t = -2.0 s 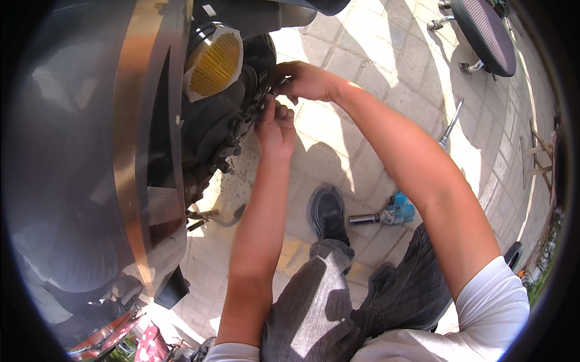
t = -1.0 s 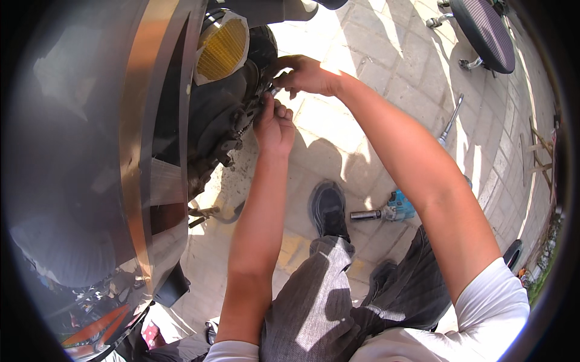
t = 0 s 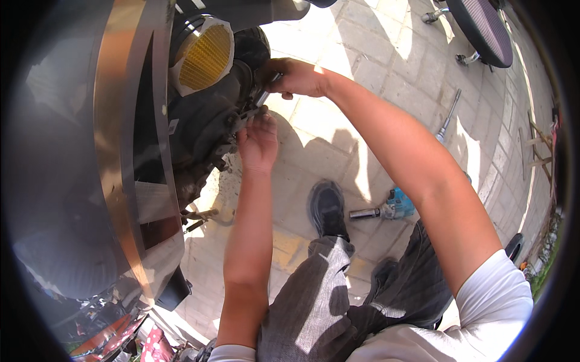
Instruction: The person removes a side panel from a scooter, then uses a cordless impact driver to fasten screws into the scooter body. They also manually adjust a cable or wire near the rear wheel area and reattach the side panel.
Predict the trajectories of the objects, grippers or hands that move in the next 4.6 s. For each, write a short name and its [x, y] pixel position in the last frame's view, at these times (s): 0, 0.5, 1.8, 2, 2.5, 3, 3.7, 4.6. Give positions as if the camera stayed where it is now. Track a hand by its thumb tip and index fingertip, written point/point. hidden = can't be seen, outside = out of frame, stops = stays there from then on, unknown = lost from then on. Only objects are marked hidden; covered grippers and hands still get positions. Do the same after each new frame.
chrome deep socket: [263, 98] [262, 99] [288, 85] [340, 141] [354, 209] stops
long gray plastic side cover: hidden hidden [270, 276] [270, 276] [258, 263] [260, 260] [265, 235] [214, 193]
left hand: [242, 120]/[253, 114] [237, 124]/[253, 112] [235, 131]/[256, 114] [252, 168]/[266, 158] [254, 258]/[236, 254] [268, 267]/[244, 258] [266, 218]/[223, 215] [182, 237]/[185, 211]
right hand: [260, 85]/[262, 85] [257, 87]/[258, 87] [288, 74]/[292, 84] [333, 128]/[339, 128] [434, 176]/[438, 146] [435, 168]/[441, 141] [324, 198]/[322, 180] [254, 143]/[246, 121]

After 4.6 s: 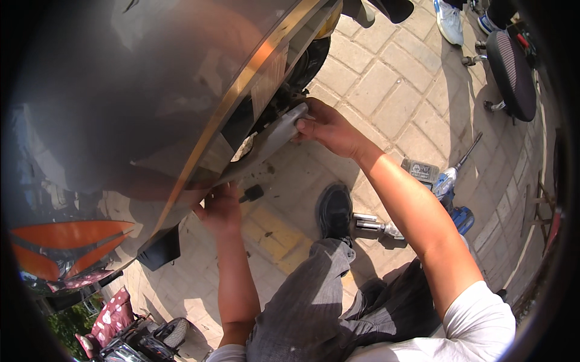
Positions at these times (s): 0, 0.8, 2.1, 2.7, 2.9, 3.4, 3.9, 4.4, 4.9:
long gray plastic side cover: [263, 148] [253, 159] [269, 154] [276, 133] [268, 138] [265, 135] [262, 140] [286, 173] [243, 242]
left hand: [190, 199]/[200, 175] [189, 196]/[190, 180] [200, 194]/[212, 169] [205, 197]/[214, 170] [200, 197]/[209, 172] [208, 197]/[215, 175] [203, 196]/[210, 171] [254, 195]/[258, 179] [316, 261]/[311, 254]
right hand: [297, 123]/[290, 103] [274, 143]/[288, 104] [300, 156]/[298, 132] [303, 149]/[293, 123] [293, 144]/[286, 118] [291, 140]/[285, 121] [284, 144]/[280, 123] [273, 151]/[292, 108] [262, 134]/[292, 83]

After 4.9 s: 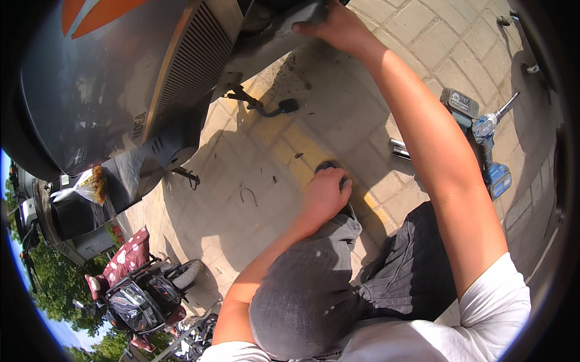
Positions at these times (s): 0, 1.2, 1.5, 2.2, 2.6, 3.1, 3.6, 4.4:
long gray plastic side cover: [267, 45] [245, 65] [248, 63] [254, 65] [258, 60] [256, 55] stops
left hand: [348, 184]/[343, 176] [224, 94]/[225, 86] [219, 101]/[221, 94] [221, 115]/[222, 108] [222, 111]/[222, 102] [212, 102]/[216, 98] [198, 99]/[211, 105] [209, 89]/[215, 92]
right hand: [300, 26]/outside [299, 19]/[322, 3] [300, 22]/[322, 1] [302, 27]/outside [300, 27]/outside [303, 25]/outside stops

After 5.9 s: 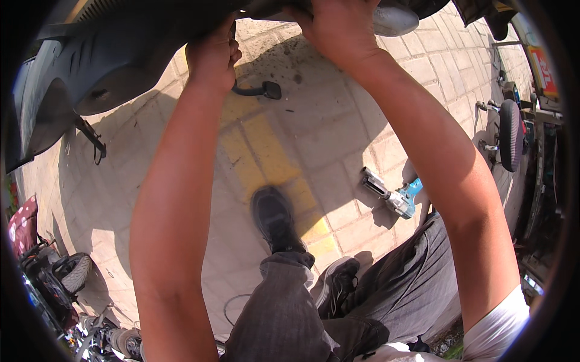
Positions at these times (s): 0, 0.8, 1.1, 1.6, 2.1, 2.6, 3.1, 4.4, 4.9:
long gray plastic side cover: [288, 14] [288, 14] [295, 14] [321, 12] [335, 12] [342, 36] [348, 32] [327, 20] [320, 19]
left hand: [228, 16]/[223, 23] [234, 13]/[229, 19] [232, 12]/[227, 23] [227, 16]/[226, 24] [220, 20]/[223, 29] [221, 39]/[245, 37] [225, 39]/[249, 36] [238, 28]/[238, 37] [251, 8]/[248, 20]
right hand: [298, 8]/outside [304, 3]/outside [318, 10]/outside [400, 16]/[393, 19] [416, 18]/[401, 15] [410, 61]/[412, 45] [411, 30]/[401, 26] [403, 16]/[390, 16] [396, 6]/[388, 9]

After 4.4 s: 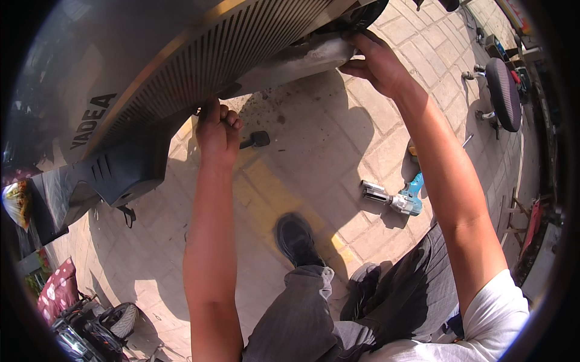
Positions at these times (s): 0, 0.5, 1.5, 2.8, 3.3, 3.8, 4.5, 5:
long gray plastic side cover: [283, 66] [275, 70] [283, 65] [284, 67] [286, 65] [304, 75] [295, 78] [294, 80]
left hand: [213, 97]/[216, 105] [216, 78]/[218, 89] [230, 77]/[228, 76] [215, 87]/[209, 88] [213, 92]/[207, 89] [236, 97]/[232, 94] [236, 108]/[232, 101] [246, 110]/[239, 104]
right hand: [349, 34]/[342, 34] [335, 30]/[334, 31] [347, 34]/[343, 36] [347, 37]/[340, 41] [334, 56]/[345, 38] [367, 71]/[368, 50] [362, 64]/[358, 37] [363, 54]/[358, 36]

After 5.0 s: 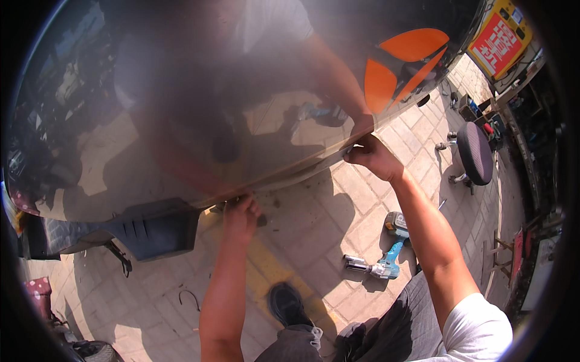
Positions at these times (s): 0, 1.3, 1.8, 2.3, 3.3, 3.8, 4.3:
long gray plastic side cover: [292, 176] [283, 184] [274, 168] [276, 168] [275, 165] stops
left hand: [251, 197]/[244, 190] [247, 201]/[242, 197] [232, 184]/[232, 185] [229, 172]/[227, 173] [227, 168]/[225, 168] [231, 166]/[228, 164] [234, 169]/[229, 169]
right hand: [347, 158]/[344, 140] [334, 157]/[337, 141] [320, 155]/[328, 137] [320, 150]/[321, 139] [321, 146]/[324, 137] [323, 149]/[328, 135] [322, 149]/[330, 130]

